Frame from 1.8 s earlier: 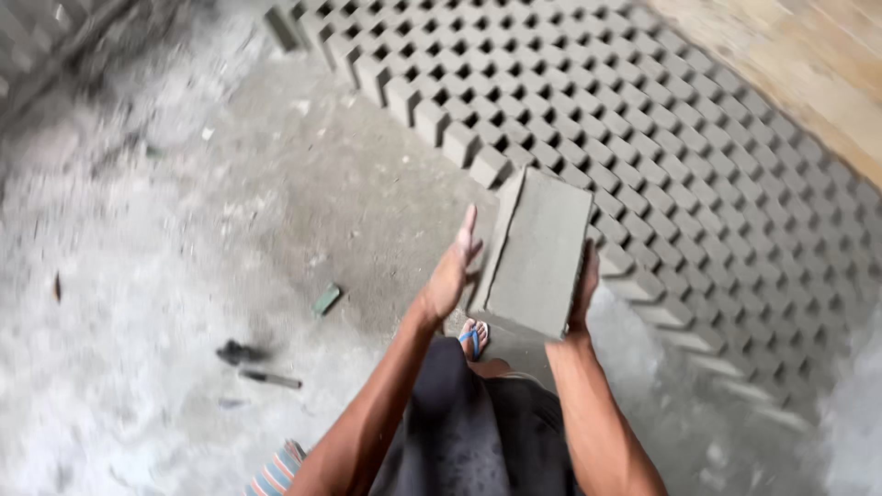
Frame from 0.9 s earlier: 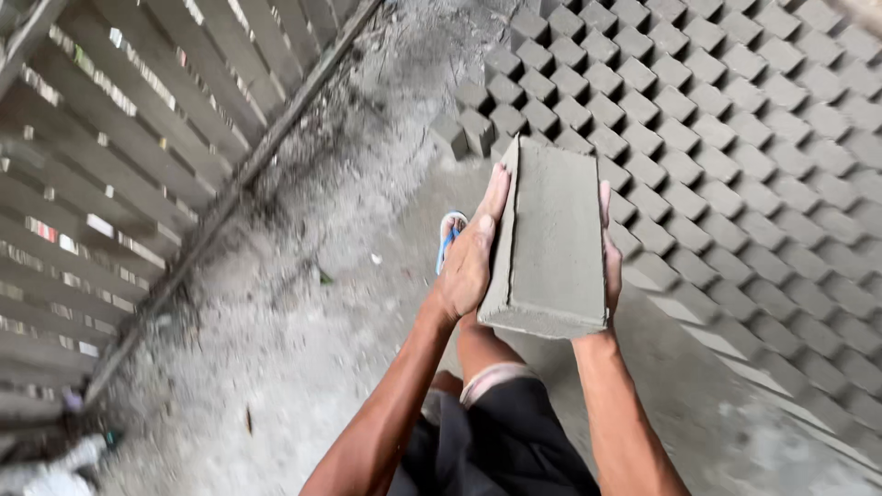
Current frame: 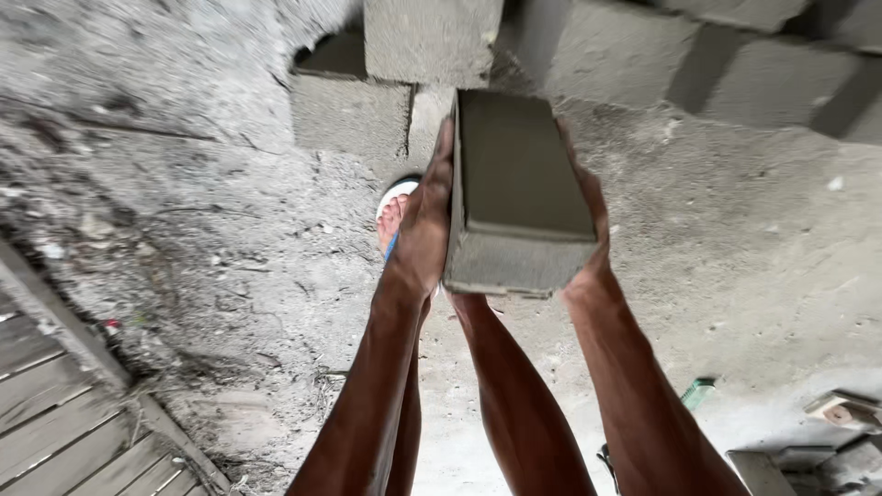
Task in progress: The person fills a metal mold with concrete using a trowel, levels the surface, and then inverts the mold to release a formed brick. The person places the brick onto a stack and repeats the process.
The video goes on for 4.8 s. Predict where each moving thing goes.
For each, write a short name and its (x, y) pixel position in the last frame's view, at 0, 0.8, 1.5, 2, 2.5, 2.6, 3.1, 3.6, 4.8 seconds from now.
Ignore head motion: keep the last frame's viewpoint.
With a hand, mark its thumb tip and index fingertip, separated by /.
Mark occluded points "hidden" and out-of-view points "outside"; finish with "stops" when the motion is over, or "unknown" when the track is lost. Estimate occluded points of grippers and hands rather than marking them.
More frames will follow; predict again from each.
gray concrete brick: (518, 193) (488, 155) (445, 145) (445, 145) hidden hidden hidden hidden hidden
black rectangular base plate: hidden hidden (485, 323) (533, 291) outside outside outside outside outside
left hand: (439, 174)/(449, 137) (416, 119)/(429, 120) (439, 267)/(453, 252) (490, 285)/(490, 282) outside outside outside outside outside
right hand: (570, 170)/(539, 118) (540, 153)/(520, 186) (526, 287)/(514, 272) (592, 288)/(601, 264) outside outside outside outside outside

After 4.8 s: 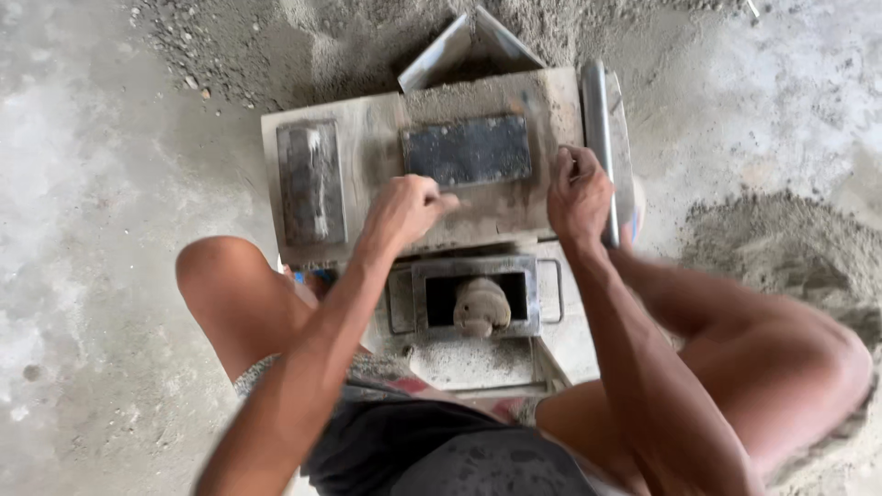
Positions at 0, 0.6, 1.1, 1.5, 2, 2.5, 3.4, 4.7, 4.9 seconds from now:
metal brick mold with handles: (475, 296) (476, 286) (487, 283) (464, 118) (466, 139) stops
metal scoop blade: (434, 52) (434, 52) (434, 52) (434, 52) outside outside outside outside outside
metal scoop blade: (510, 39) (510, 39) (510, 39) (510, 39) outside outside outside outside outside
left hand: (452, 203)/(436, 218) (391, 276)/(392, 292) (348, 241)/(360, 275) (334, 97)/(349, 129) (431, 16)/(417, 23) outside outside/(367, 14) (382, 4)/outside outside
right hand: (561, 156)/(561, 168) (555, 282)/(555, 271) (618, 229)/(603, 239) (589, 70)/(580, 88) (491, 3)/outside outside outside outside outside

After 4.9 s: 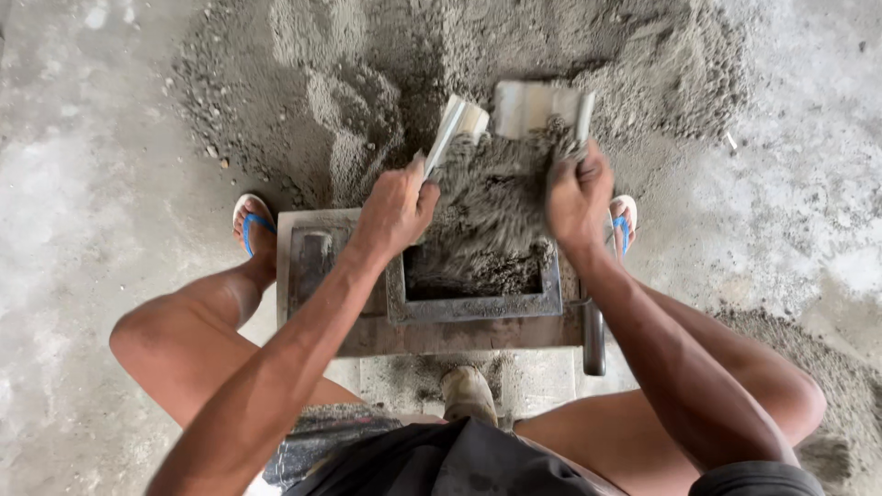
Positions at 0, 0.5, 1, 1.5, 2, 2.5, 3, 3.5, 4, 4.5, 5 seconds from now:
metal scoop blade: (452, 138) (471, 237) (410, 131) (414, 130) (384, 113) (413, 209) (481, 234) (420, 193) (410, 205) (465, 237) (362, 154)
metal scoop blade: (544, 113) (510, 318) (462, 169) (477, 161) (448, 157) (483, 220) (485, 352) (498, 217) (528, 219) (474, 299) (576, 157)
left hand: (430, 186)/(427, 173) (432, 240)/(443, 242) (402, 148)/(401, 141) (405, 142)/(405, 138) (376, 136)/(369, 123) (405, 274)/(397, 250) (438, 246)/(457, 233) (402, 254)/(397, 229) (427, 285)/(409, 262) (425, 250)/(460, 233) (356, 180)/(342, 166)
right hand: (569, 170)/(559, 173) (544, 302)/(535, 304) (479, 169)/(478, 171) (484, 152)/(486, 164) (472, 165)/(472, 173) (535, 246)/(499, 229) (528, 322)/(508, 325) (538, 244)/(509, 228) (548, 290)/(539, 262) (530, 283)/(531, 291) (574, 182)/(575, 200)

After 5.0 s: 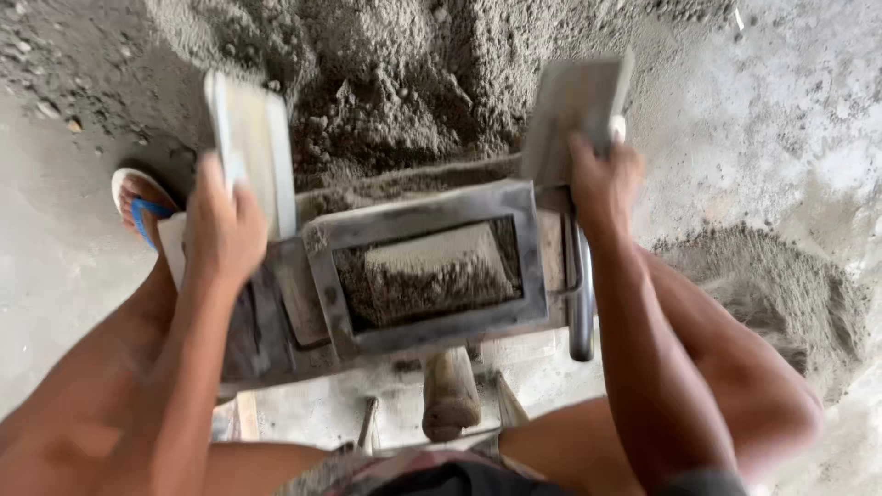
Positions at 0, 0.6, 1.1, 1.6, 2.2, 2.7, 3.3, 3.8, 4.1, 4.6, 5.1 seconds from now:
metal scoop blade: (254, 152) (385, 113) stops
metal scoop blade: (575, 117) (477, 91) stops
wooden tamping block: (237, 417) (237, 417) (237, 417) (237, 417) (205, 447) outside (480, 326) (467, 311) (446, 325) (462, 344) (441, 312)
steel pipe: (580, 282) (580, 282) (580, 282) (580, 282) (580, 282) (580, 282) (596, 275) (731, 354) outside outside (568, 459)
left hand: (253, 199)/(227, 173) (349, 119)/(349, 123) (278, 295)/(285, 292) (62, 383)/(94, 372) (238, 442)/(203, 434) outside (553, 372)/(512, 295) (550, 347)/(508, 299) (542, 374)/(487, 310) (517, 382)/(480, 297) (401, 392)/(378, 298)
right hand: (571, 157)/(574, 182) (525, 119)/(534, 116) (589, 259)/(579, 240) (439, 300)/(440, 305) (141, 478)/(135, 480) (186, 459)/(149, 451) (583, 251)/(611, 249) (747, 317)/(698, 304) (639, 488)/(608, 450) outside (500, 455)/(498, 449)

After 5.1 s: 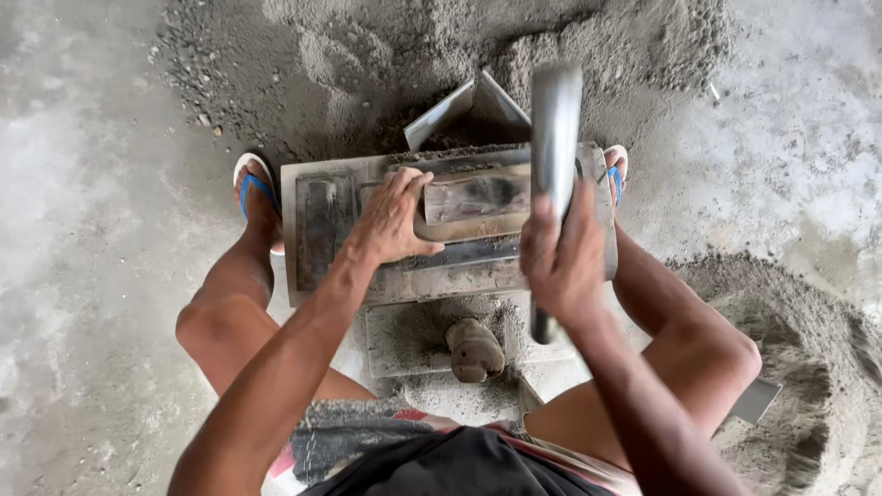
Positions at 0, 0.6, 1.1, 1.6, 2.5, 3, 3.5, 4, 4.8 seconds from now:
wooden tamping block: (473, 204) (463, 207) (471, 205) (477, 205) (476, 210) (477, 208) (211, 225) (231, 414) hidden
steel pipe: (551, 200) (533, 237) (551, 195) (514, 265) (581, 259) (562, 219) stops
left hand: (440, 263)/(431, 188) (439, 262)/(428, 190) (440, 261)/(428, 191) (451, 255)/(433, 188) (489, 256)/(467, 189) (500, 229)/(485, 194) (248, 248)/(213, 203) (258, 405)/(227, 391) (443, 225)/(447, 189)
right hand: (510, 213)/(510, 240) (514, 200)/(502, 236) (536, 204)/(520, 215) (510, 227)/(500, 261) (586, 224)/(563, 260) (586, 247)/(579, 233) (252, 229)/(208, 194) (219, 383)/(190, 373) (460, 219)/(482, 179)

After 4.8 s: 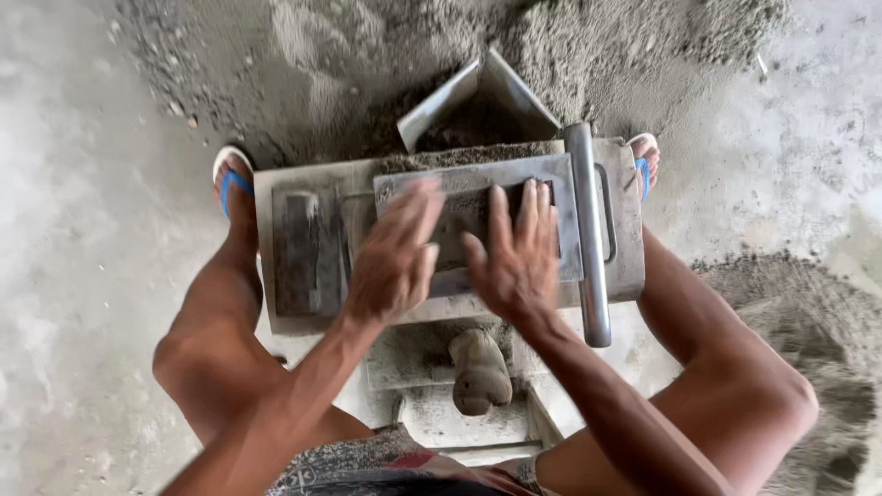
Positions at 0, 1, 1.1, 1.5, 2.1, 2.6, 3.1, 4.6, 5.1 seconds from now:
flat gray metal trowel: hidden (759, 429) (765, 440) (726, 398) outside (577, 260) (649, 201) (510, 158) (594, 199)
left hand: (448, 246)/(454, 199) outside/(867, 371) outside/(876, 385) outside outside (441, 214)/(444, 176) (328, 212)/(334, 165) (419, 203)/(419, 158) (335, 226)/(341, 174)
right hand: (469, 231)/(498, 184) (775, 439)/(771, 442) (788, 449)/(780, 460) (738, 403)/(720, 401) outside (573, 277)/(588, 277) (641, 199)/(658, 182) (539, 171)/(544, 135) (565, 214)/(602, 210)

